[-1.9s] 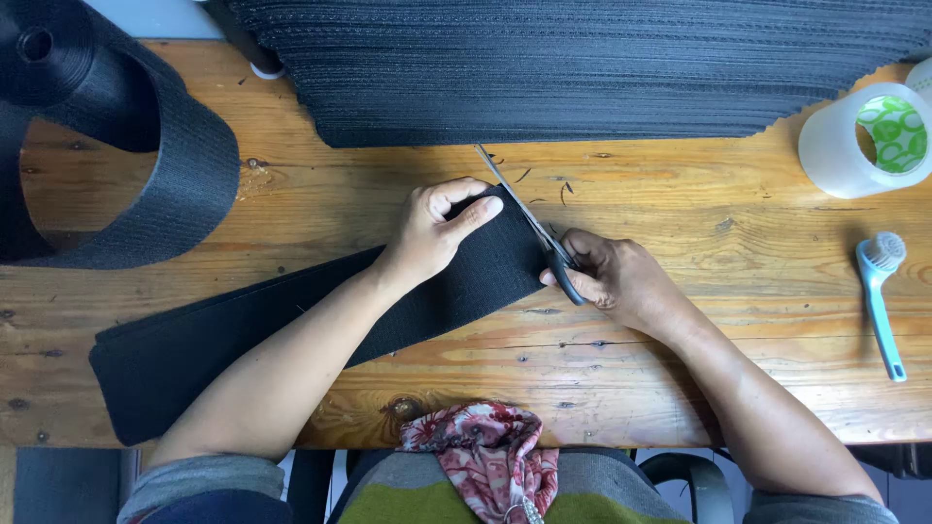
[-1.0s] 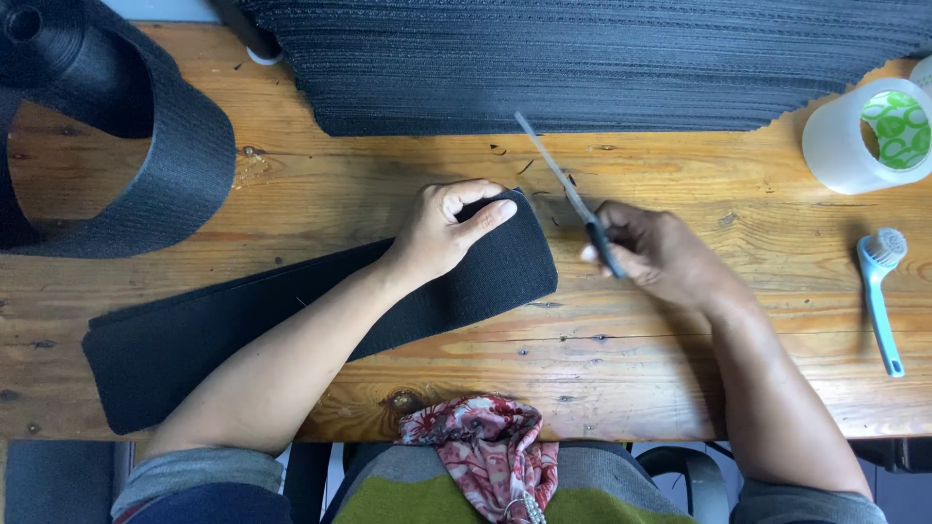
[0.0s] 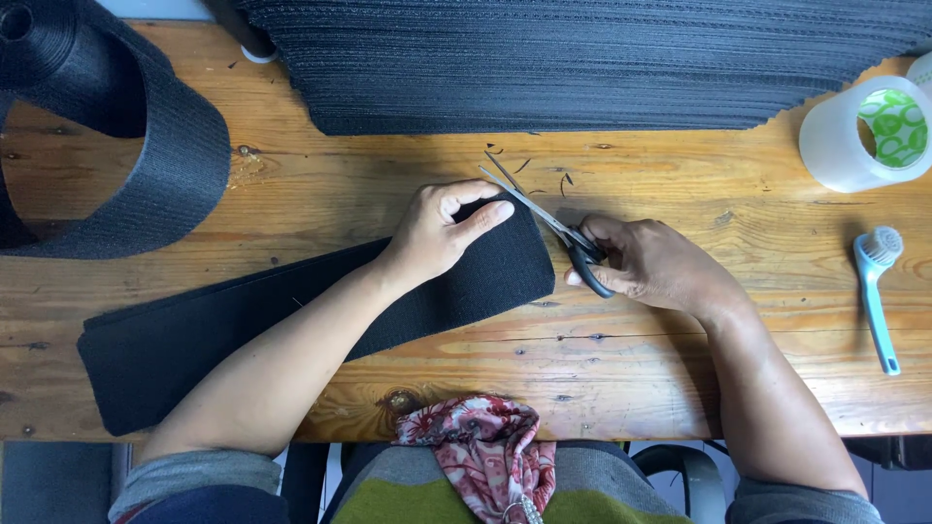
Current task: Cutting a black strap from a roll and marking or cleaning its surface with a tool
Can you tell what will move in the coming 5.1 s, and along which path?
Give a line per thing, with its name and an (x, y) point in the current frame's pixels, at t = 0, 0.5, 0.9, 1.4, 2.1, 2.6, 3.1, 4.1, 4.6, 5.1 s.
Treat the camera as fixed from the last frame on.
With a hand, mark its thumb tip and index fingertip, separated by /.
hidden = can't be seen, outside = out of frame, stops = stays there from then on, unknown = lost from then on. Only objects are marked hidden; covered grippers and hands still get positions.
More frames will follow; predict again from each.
black-handled scissors: (561, 231) (565, 232) (565, 231) (562, 228) (565, 226) (569, 230) (564, 232) (627, 173) (610, 187) (565, 248)
right hand: (564, 279)/(589, 265) (576, 275)/(594, 262) (577, 273)/(595, 263) (574, 270)/(593, 260) (577, 270)/(594, 255) (579, 273)/(599, 258) (574, 277)/(592, 262) (656, 209)/(674, 173) (633, 229)/(633, 211) (567, 293)/(582, 275)

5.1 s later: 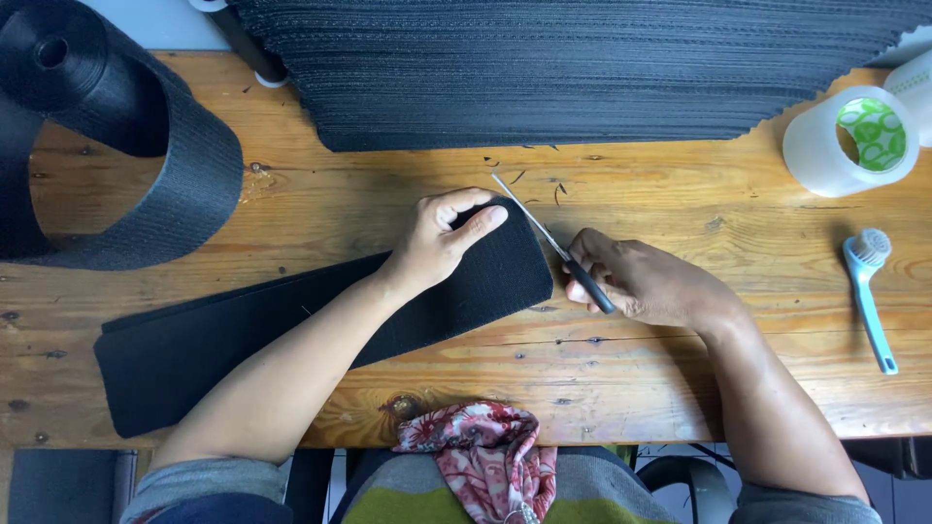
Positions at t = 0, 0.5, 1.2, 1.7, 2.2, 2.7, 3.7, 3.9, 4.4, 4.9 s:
black-handled scissors: (561, 253) (557, 251) (550, 243) (550, 244) (584, 225) (559, 249) stops
right hand: (562, 295)/(578, 279) (557, 290)/(573, 279) (558, 288)/(580, 266) (557, 291)/(579, 272) (588, 266)/(604, 245) (566, 290)/(586, 266) (556, 301)/(589, 275) (554, 301)/(589, 277) (552, 300)/(589, 281) (557, 291)/(590, 280)

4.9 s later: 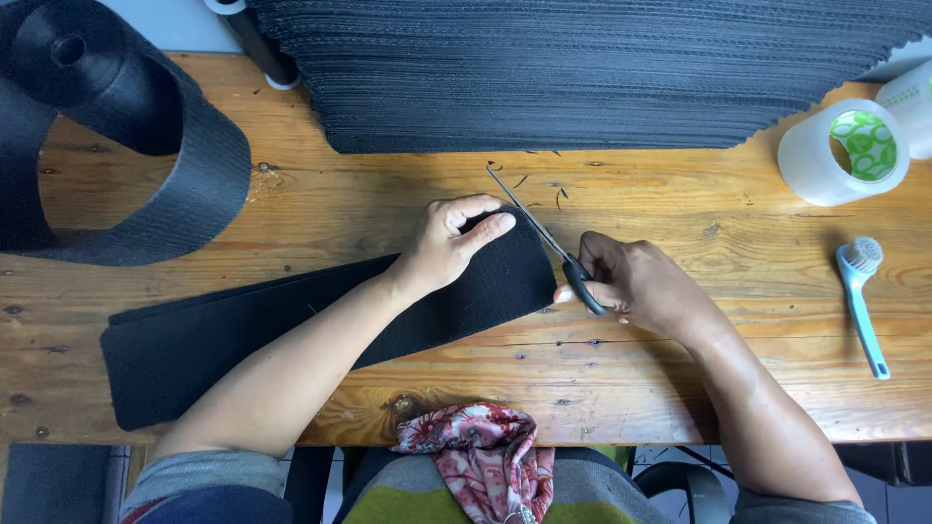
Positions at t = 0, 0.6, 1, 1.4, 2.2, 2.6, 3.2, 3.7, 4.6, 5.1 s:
black-handled scissors: (558, 250) (597, 228) (666, 199) (738, 191) stops
black strap with logo cutout: (325, 314) (324, 314) (330, 319) (331, 328) (424, 281) (545, 232) (548, 206) (527, 209) (514, 240) (511, 234)
left hand: (511, 216)/(515, 214) (515, 218)/(509, 214) (516, 220)/(494, 240) (523, 225)/(526, 226) (494, 231)/(502, 176) (344, 269)/(354, 219) (326, 198)/(309, 199) (301, 178)/(287, 170) (310, 192)/(311, 183) (307, 189)/(309, 177)
right hand: (559, 292)/(591, 281) (608, 270)/(616, 250) (711, 240)/(712, 196) (575, 253)/(566, 250) (608, 226)/(611, 230) (741, 201)/(733, 202) (749, 197)/(758, 212) (730, 217)/(753, 240) (707, 266)/(705, 218) (708, 254)/(710, 190)

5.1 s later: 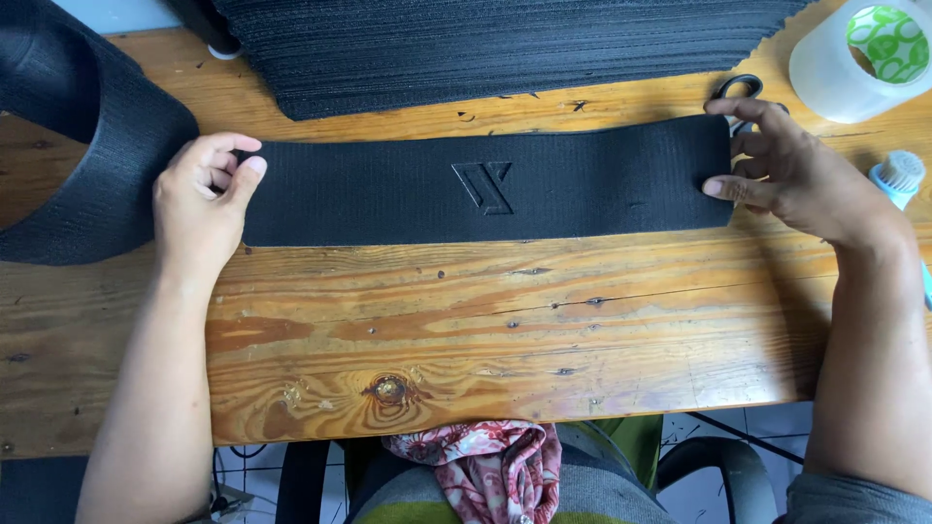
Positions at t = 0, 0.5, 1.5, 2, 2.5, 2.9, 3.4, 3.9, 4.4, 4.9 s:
black strap with logo cutout: (485, 189) (497, 181) (498, 182) (478, 190) (476, 165) (484, 166) (494, 178) (482, 246) (448, 260) (447, 233)
plain black strap: hidden hidden hidden hidden hidden (237, 100) (253, 160) (267, 213) (280, 261) (271, 249)
left hand: (256, 162)/(256, 149) (270, 167)/(264, 147) (273, 181)/(269, 153) (374, 208)/(350, 124) (356, 187)/(323, 142) (356, 177)/(332, 151) (333, 204)/(309, 141) (363, 260)/(355, 225) (508, 185)/(493, 167) (500, 143)/(510, 118)
right hand: (711, 187)/(706, 114) (722, 178)/(720, 106) (730, 159)/(730, 113) (709, 162)/(711, 100) (744, 125)/(756, 114) (748, 122)/(743, 123) (771, 119)/(776, 119) (712, 180)/(722, 187) (671, 176)/(668, 171) (771, 100)/(777, 83)

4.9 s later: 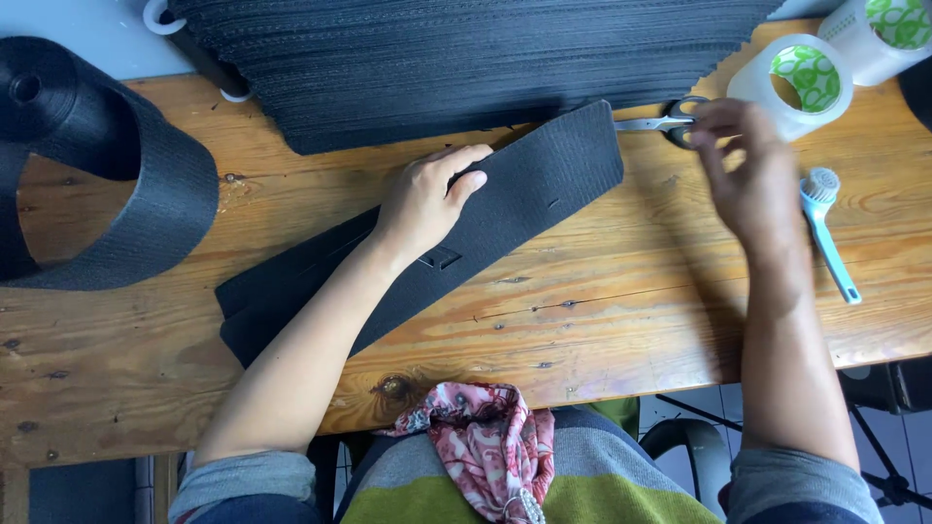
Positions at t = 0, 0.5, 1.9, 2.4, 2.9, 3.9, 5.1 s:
black strap with logo cutout: (440, 249) (431, 242) (402, 189) (404, 209) (413, 231) (418, 233) (389, 229)
plain black strap: (291, 269) (284, 270) (348, 276) (353, 274) (263, 267) (291, 218) (311, 204)
light blue brush: (823, 226) (811, 195) hidden hidden (642, 99) (593, 129) (556, 172)
left hand: (482, 173)/(490, 151) (463, 162)/(470, 139) (361, 128)/(368, 112) (387, 138)/(405, 116) (440, 152)/(448, 123) (463, 171)/(478, 134) (493, 221)/(498, 162)
right hand: (699, 135)/(703, 122) (771, 197)/(811, 177) (506, 149)/(515, 147) (545, 134)/(570, 142) (650, 119)/(644, 87) (598, 150)/(595, 109) (566, 190)/(559, 158)

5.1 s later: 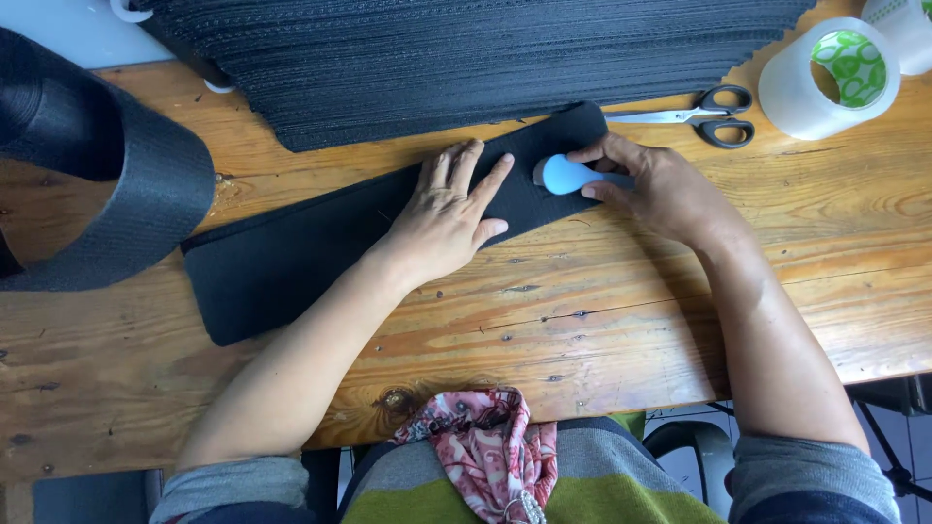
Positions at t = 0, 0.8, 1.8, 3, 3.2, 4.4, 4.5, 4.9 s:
black strap with logo cutout: (390, 233) (474, 212) (476, 328) (476, 269) (472, 250) (475, 215) stops
plain black strap: (306, 208) (353, 232) (377, 186) (369, 198) (432, 175) (417, 162) stops
light blue brush: (574, 176) (604, 131) (613, 208) (606, 145) (615, 137) (628, 132) (625, 128) (626, 119)
left hand: (502, 223)/(508, 160) (483, 229)/(487, 160) (454, 197)/(468, 181) (505, 171)/(499, 147) (451, 196)/(447, 174) (390, 218)/(405, 173) (385, 209)/(407, 176) (422, 244)/(414, 171)
right hand: (582, 193)/(576, 157) (590, 167)/(613, 118) (618, 227)/(601, 203) (615, 156)/(619, 137) (623, 151)/(629, 130) (636, 146)/(645, 136) (637, 143)/(641, 131) (641, 131)/(644, 118)

